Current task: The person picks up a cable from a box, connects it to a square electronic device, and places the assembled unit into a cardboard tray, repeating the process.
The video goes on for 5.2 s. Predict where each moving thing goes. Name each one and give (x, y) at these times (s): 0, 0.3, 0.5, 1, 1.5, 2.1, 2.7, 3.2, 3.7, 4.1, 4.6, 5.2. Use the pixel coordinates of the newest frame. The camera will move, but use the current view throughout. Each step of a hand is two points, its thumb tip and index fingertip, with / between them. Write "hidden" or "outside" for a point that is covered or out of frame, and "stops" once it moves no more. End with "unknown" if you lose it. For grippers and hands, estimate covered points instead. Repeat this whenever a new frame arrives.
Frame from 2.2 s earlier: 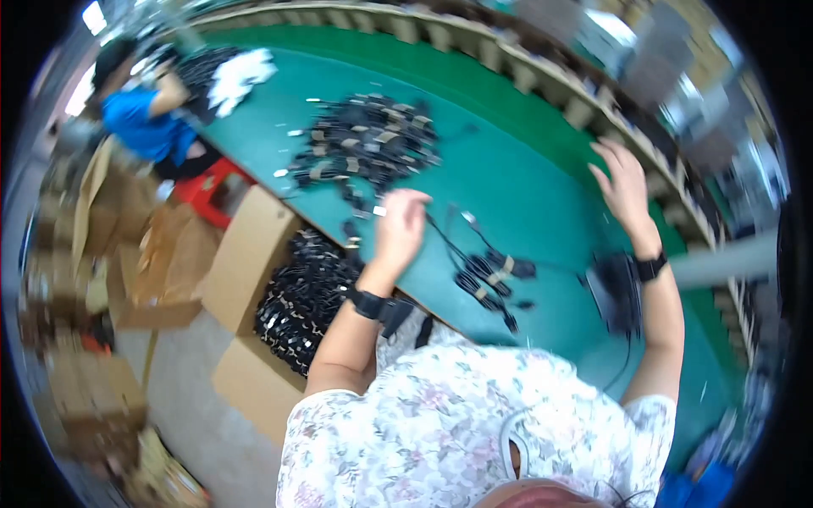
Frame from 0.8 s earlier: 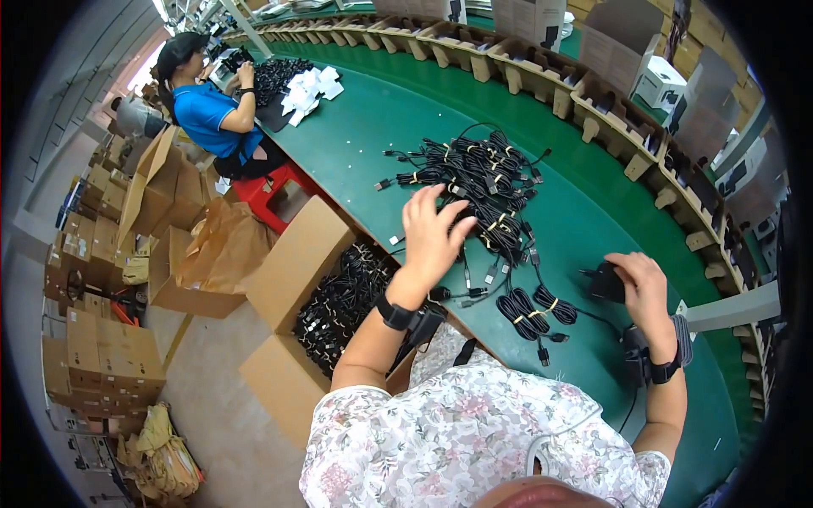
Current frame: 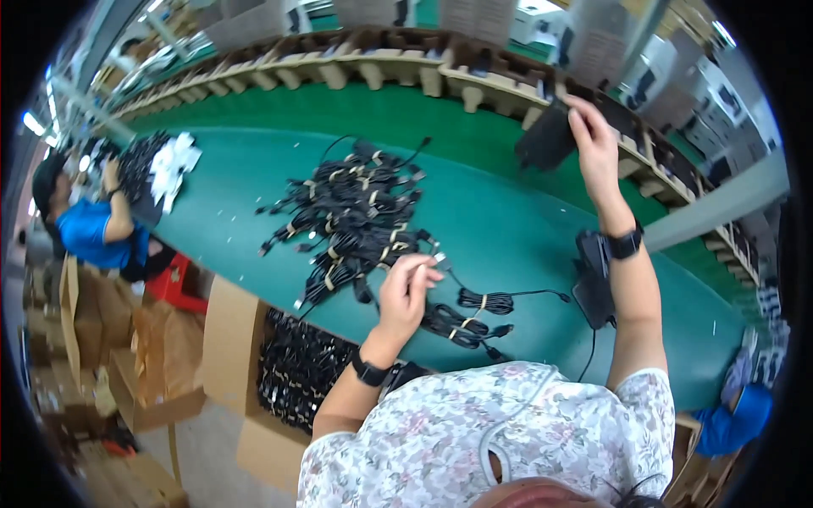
square black electronic device: (546, 137) (574, 61) (540, 60) hidden hidden hidden hidden hidden hidden hidden hidden hidden
bunch of coiled black cables: hidden hidden hidden hidden hidden hidden hidden hidden (345, 338) (336, 347) (273, 366) (245, 233)
left hand: (427, 271)/(431, 261) (425, 272)/(433, 268) (425, 274)/(432, 271) (437, 272)/(437, 266) (251, 326)/(245, 324) (398, 346)/(378, 323) (380, 359)/(371, 320) (377, 333)/(373, 316) (376, 341)/(367, 320) (354, 356)/(340, 347) (274, 375)/(262, 377) (220, 234)/(205, 230)
right hand: (572, 114)/(565, 101) (597, 48)/(595, 41) (555, 42)/(549, 34) (499, 82)/(497, 72) (473, 331)/(452, 265) (464, 330)/(443, 296) (461, 328)/(445, 295) unknown

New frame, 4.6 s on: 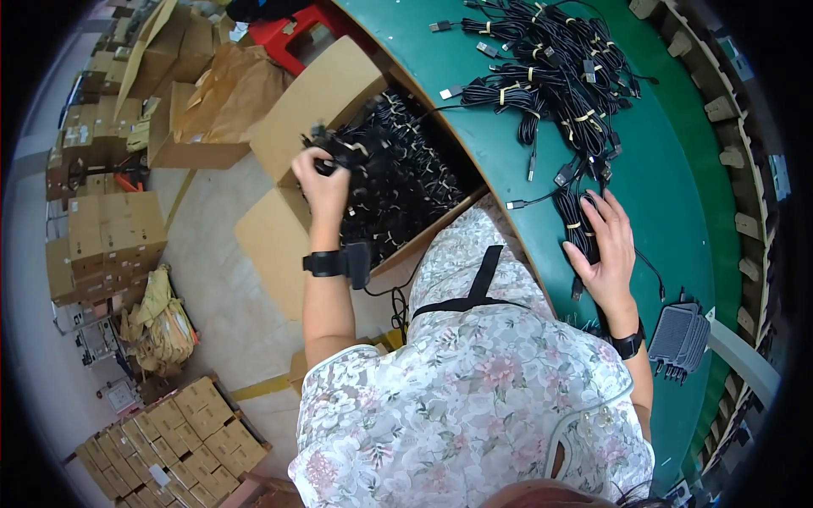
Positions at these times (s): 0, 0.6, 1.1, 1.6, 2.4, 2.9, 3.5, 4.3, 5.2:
bunch of coiled black cables: (346, 152) outside (510, 32) (538, 28) (519, 18) stops
coiled black USB cable: hidden hidden hidden hidden hidden hidden hidden (637, 189) (660, 158)
left hand: (339, 163)/(325, 158) outside (515, 19)/(497, 4) (537, 31)/outside (560, 92)/(570, 49) (548, 83)/(558, 51) (582, 111)/(604, 74) (643, 141)/(659, 112) (634, 154)/(648, 135)

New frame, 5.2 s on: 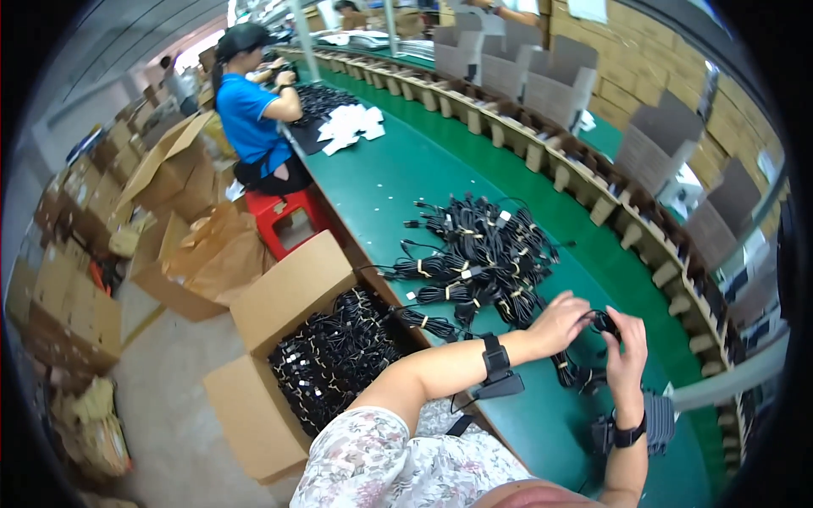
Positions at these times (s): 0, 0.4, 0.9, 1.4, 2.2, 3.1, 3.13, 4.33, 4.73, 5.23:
coiled black USB cable: (603, 323) (612, 318) (633, 323) (594, 353) (715, 282) hidden hidden hidden hidden hidden
square black electronic device: (632, 419) (632, 419) (632, 419) (632, 419) (632, 419) (632, 419) (632, 419) (607, 395) (675, 310) (694, 257)
left hand: (584, 324)/(593, 306) (600, 315)/(607, 301) (630, 325)/(637, 307) (611, 335)/(606, 355) (589, 331)/(589, 319) (586, 331)/(587, 321) (585, 330)/(587, 320) (573, 391)/(597, 355) (574, 378)/(590, 354) (584, 375)/(590, 347)
right hand: (610, 335)/(612, 310) (616, 329)/(628, 304) (640, 332)/(643, 319) (601, 366)/(611, 329) (719, 280)/(720, 281) (704, 287)/(705, 284) (703, 284)/(705, 281) (586, 437)/(612, 405) (683, 327)/(687, 324) (700, 265)/(702, 276)

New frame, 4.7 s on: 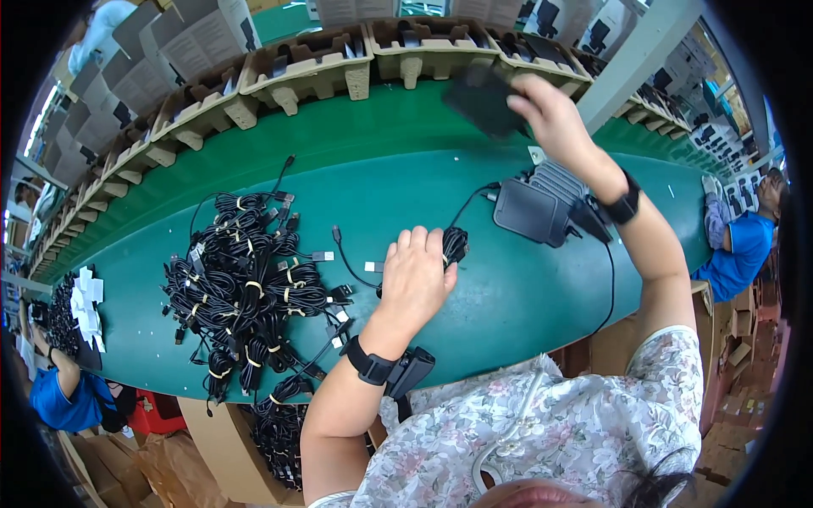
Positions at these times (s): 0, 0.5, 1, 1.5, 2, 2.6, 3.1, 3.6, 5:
square black electronic device: (484, 100) (449, 22) (451, 38) (451, 38) (451, 38) (451, 38) hidden hidden hidden
coiled black USB cable: (452, 245) (452, 245) (452, 245) (441, 206) (436, 149) (427, 64) (433, 31) hidden hidden
square black electronic device: (526, 210) (526, 210) (526, 210) (526, 210) (526, 210) (526, 210) (526, 210) (526, 210) (445, 189)
left hand: (452, 268)/(438, 233) (457, 258)/(430, 227) (396, 208)/(374, 191) (403, 205)/(382, 185) (464, 238)/(464, 231) (410, 208)/(413, 205) (416, 218)/(409, 210) (413, 222)/(406, 215) (436, 226)/(436, 220)
right hand: (513, 101)/(515, 91) (465, 23)/(477, 29) (416, 107)/(415, 97) (445, 225)/(444, 206) (449, 155)/(420, 160) (436, 70)/(433, 46) (428, 26)/(435, 24) (427, 30)/(425, 28) (460, 183)/(461, 171)

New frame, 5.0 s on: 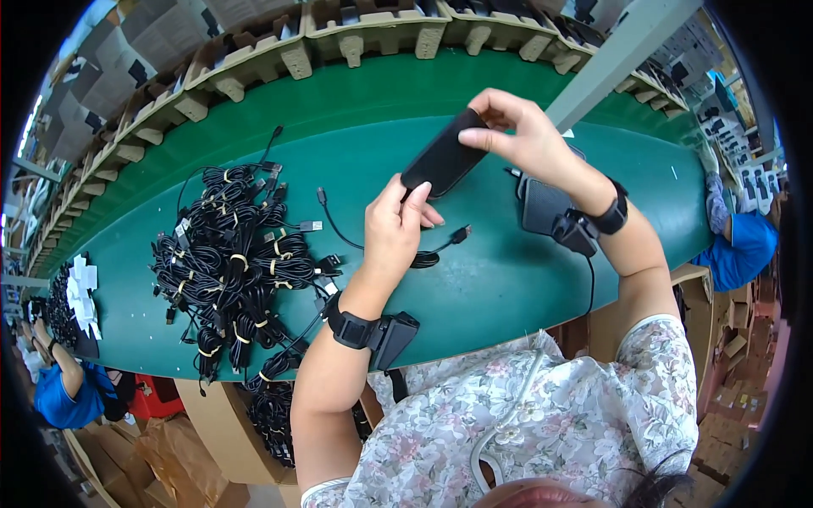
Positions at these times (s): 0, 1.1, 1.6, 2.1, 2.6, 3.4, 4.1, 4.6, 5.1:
square black electronic device: (446, 155) (406, 2) outside outside outside outside hidden hidden hidden
coiled black USB cable: (418, 258) (418, 258) (427, 203) (436, 147) (408, 181) (432, 166) (429, 142) outside outside
left hand: (436, 195)/(436, 189) (439, 200)/(417, 176) (469, 249)/(465, 243) (388, 163)/(401, 160) (401, 167)/(417, 176) (429, 191)/(426, 169) (410, 181)/(386, 153) (401, 188)/(379, 157) (401, 196)/(384, 168)
right hand: (462, 149)/(464, 136) outside (396, 262)/(396, 239) (420, 169)/(417, 136) (421, 183)/(391, 147) (427, 155)/(408, 127) (429, 150)/(427, 131) outside outside

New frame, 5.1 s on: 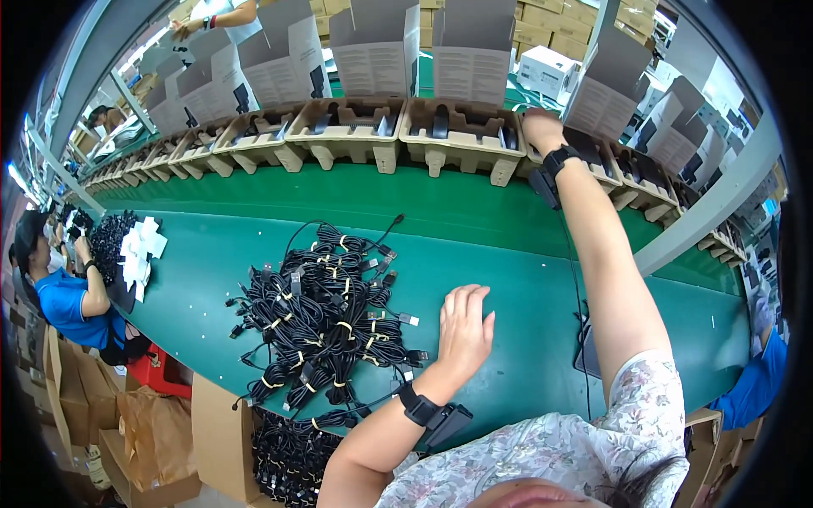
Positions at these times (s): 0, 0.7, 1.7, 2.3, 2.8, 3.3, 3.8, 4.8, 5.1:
square black electronic device: (589, 351) (589, 351) (589, 351) (569, 355) (528, 336) (522, 124) (521, 129) hidden hidden
left hand: (490, 316)/(486, 290) (486, 319)/(486, 296) (475, 312)/(478, 295) (493, 316)/(491, 299) (495, 323)/(494, 309) (484, 316)/(487, 280) (494, 319)/(499, 292) (506, 319)/(513, 299) (504, 323)/(521, 294)
right hand: (527, 120)/(530, 120) (538, 129)/(540, 118) (575, 263)/(587, 245) (563, 361)/(573, 333) (524, 324)/(514, 313) (525, 120)/(532, 121) (515, 129)/(529, 126) (348, 241)/(344, 210) (342, 239)/(345, 216)

